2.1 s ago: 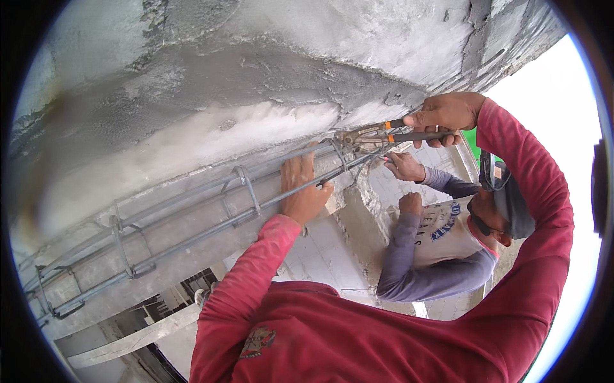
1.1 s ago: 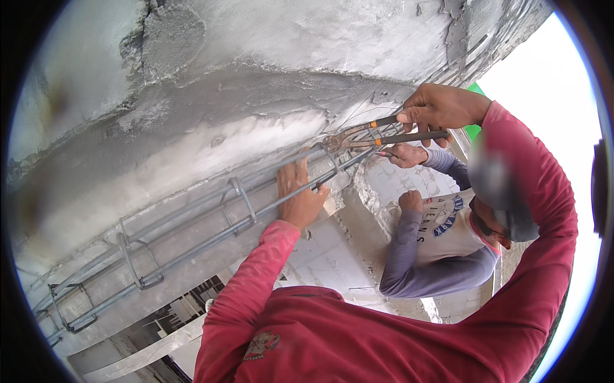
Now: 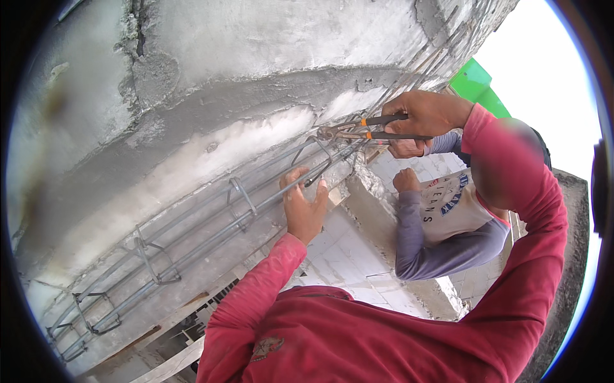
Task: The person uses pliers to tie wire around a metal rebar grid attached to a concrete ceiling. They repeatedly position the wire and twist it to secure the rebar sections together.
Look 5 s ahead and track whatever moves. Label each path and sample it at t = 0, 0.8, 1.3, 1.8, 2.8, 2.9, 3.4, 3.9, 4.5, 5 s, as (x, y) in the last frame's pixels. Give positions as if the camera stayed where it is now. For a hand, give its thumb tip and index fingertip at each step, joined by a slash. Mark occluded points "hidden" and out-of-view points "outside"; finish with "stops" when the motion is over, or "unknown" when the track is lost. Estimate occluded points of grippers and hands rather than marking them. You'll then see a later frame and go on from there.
pliers with black and orange handles: (366, 128) (379, 145) (407, 160) (370, 187) (193, 209) (193, 204) (190, 212) (190, 220) stops
short piece of thin tie wire: hidden hidden (341, 160) (278, 187) (256, 300) (261, 297) (221, 311) (227, 293) (282, 234) (304, 216)
left hand: (326, 185)/(304, 162) (330, 153)/(337, 152) (339, 163)/(344, 170) (285, 201)/(305, 214) (247, 305)/(258, 298) (254, 303)/(264, 295) (230, 313)/(247, 312) (235, 301)/(255, 307) (283, 247)/(289, 254) (307, 211)/(299, 199)
right hand: (389, 124)/(395, 129) (406, 150)/(402, 149) (415, 184)/(406, 183) (361, 206)/(364, 194) (222, 205)/(222, 191) (223, 203)/(221, 187) (223, 213)/(216, 192) (269, 304)/(248, 283) (283, 231)/(277, 234) (313, 219)/(308, 230)

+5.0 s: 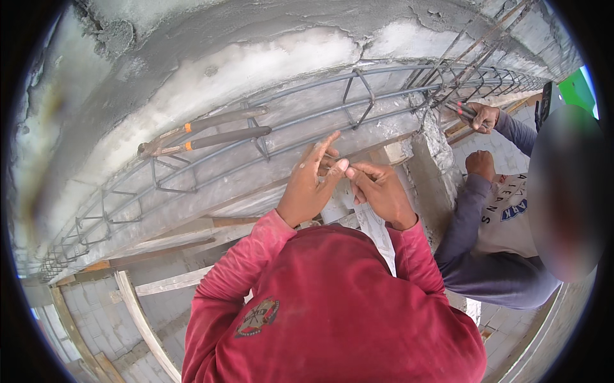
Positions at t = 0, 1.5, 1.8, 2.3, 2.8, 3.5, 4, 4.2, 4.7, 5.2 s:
short piece of thin tie wire: (340, 163) (367, 113) (368, 112) (369, 110) (371, 107) (367, 109) (366, 109) (363, 109) (364, 110) hidden
left hand: (340, 157)/(339, 143) (333, 124)/(325, 124) (332, 122)/(324, 123) (335, 125)/(327, 127) (346, 116)/(348, 113) (339, 121)/(334, 121) (339, 114)/(343, 129) (342, 121)/(333, 114) (351, 114)/(337, 119) (335, 121)/(329, 122)
right hand: (349, 169)/(343, 180) (366, 120)/(362, 116) (373, 103)/(364, 98) (372, 107)/(359, 98) (383, 112)/(375, 102) (373, 114)/(367, 104) (372, 115)/(367, 105) (371, 116)/(364, 109) (370, 115)/(366, 108) (372, 101)/(374, 94)

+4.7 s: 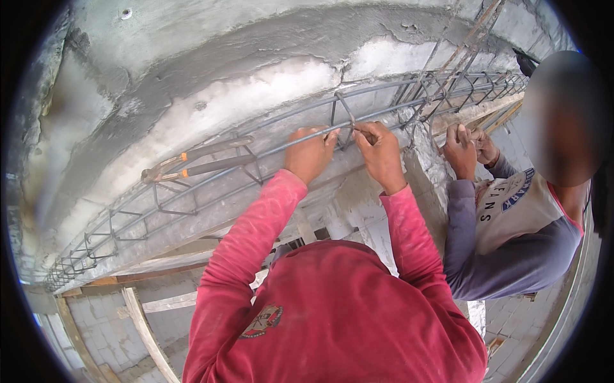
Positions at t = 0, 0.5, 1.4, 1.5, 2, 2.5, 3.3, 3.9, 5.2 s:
left hand: (339, 133)/(327, 140) (324, 142)/(320, 143) (325, 144)/(320, 142) (325, 145)/(320, 146) (324, 143)/(320, 140) (322, 143)/(319, 139) (324, 142)/(316, 141) stops
right hand: (357, 133)/(354, 126) (360, 119)/(361, 112) (349, 120)/(346, 118) (347, 119)/(346, 119) (343, 117)/(348, 120) (351, 129)/(348, 124) (343, 125)/(344, 123) stops

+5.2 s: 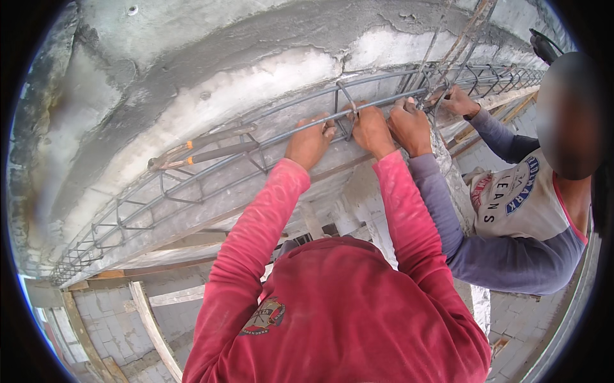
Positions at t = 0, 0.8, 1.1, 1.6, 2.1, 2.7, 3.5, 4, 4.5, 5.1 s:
short piece of thin tie wire: (349, 117) (349, 121) (351, 119) (350, 120) (349, 123) (347, 123) (350, 123) (347, 121) (351, 130) (341, 130)
left hand: (333, 131)/(329, 126) (337, 127)/(338, 121) (337, 124)/(336, 118) (345, 117)/(341, 113) (348, 118)/(343, 112) (343, 124)/(346, 109) (341, 120)/(344, 109) (341, 120)/(341, 107) (281, 176)/(275, 166) (197, 172)/(190, 136)
right hand: (352, 114)/(350, 113) (353, 117)/(347, 122) (352, 119)/(344, 124) (355, 128)/(350, 122) (354, 129)/(354, 118) (358, 117)/(351, 129) (351, 124)/(354, 110) (355, 124)/(353, 116) (355, 115)/(355, 119) (366, 125)/(379, 118)

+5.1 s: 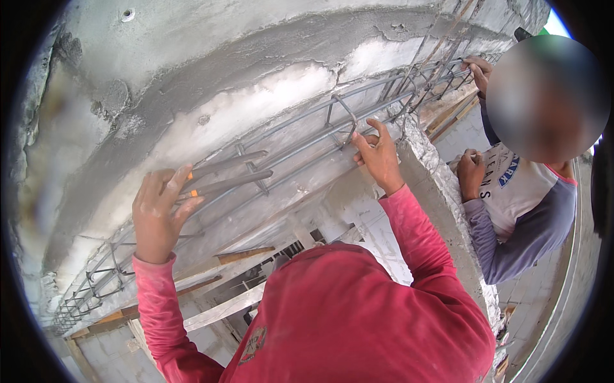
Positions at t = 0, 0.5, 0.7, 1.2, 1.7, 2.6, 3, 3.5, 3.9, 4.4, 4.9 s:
pliers with black and orange handles: (193, 185) (349, 221) (378, 226) (397, 149) (380, 137) (382, 126) (382, 137) (379, 138) (380, 138) (378, 133) (380, 129)
short piece of thin tie wire: (343, 143) (343, 143) (343, 143) (343, 143) (337, 139) (326, 137) stops
left hand: (199, 203)/(187, 165) (340, 233)/(342, 205) (367, 213)/(362, 196) (330, 143)/(331, 129) (323, 143)/(327, 129) stops
right hand: (358, 133)/(367, 124) (352, 242)/(359, 220) (380, 230)/(385, 218) (400, 175)/(395, 155) (393, 158)/(378, 144) (397, 139)/(390, 116) (404, 149)/(390, 133) (397, 154)/(381, 137) (389, 144)/(385, 143) (391, 147)/(396, 131) (398, 143)/(396, 119)

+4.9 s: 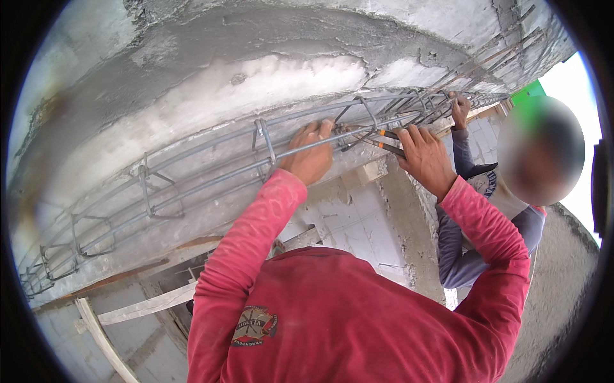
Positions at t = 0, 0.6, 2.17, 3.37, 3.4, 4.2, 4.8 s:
pliers with black and orange handles: (382, 139) (384, 141) (399, 136) (394, 151) (395, 154) (400, 185) (360, 215)
left hand: (321, 142)/(328, 125) (323, 146)/(328, 125) (348, 145)/(346, 124) (350, 154)/(349, 128) (349, 154)/(349, 128) (340, 150)/(340, 128) (346, 161)/(340, 138)
right hand: (396, 155)/(400, 133) (395, 156)/(398, 136) (417, 147)/(417, 125) (412, 175)/(404, 156) (411, 176)/(404, 156) (414, 203)/(414, 192) (365, 233)/(362, 224)

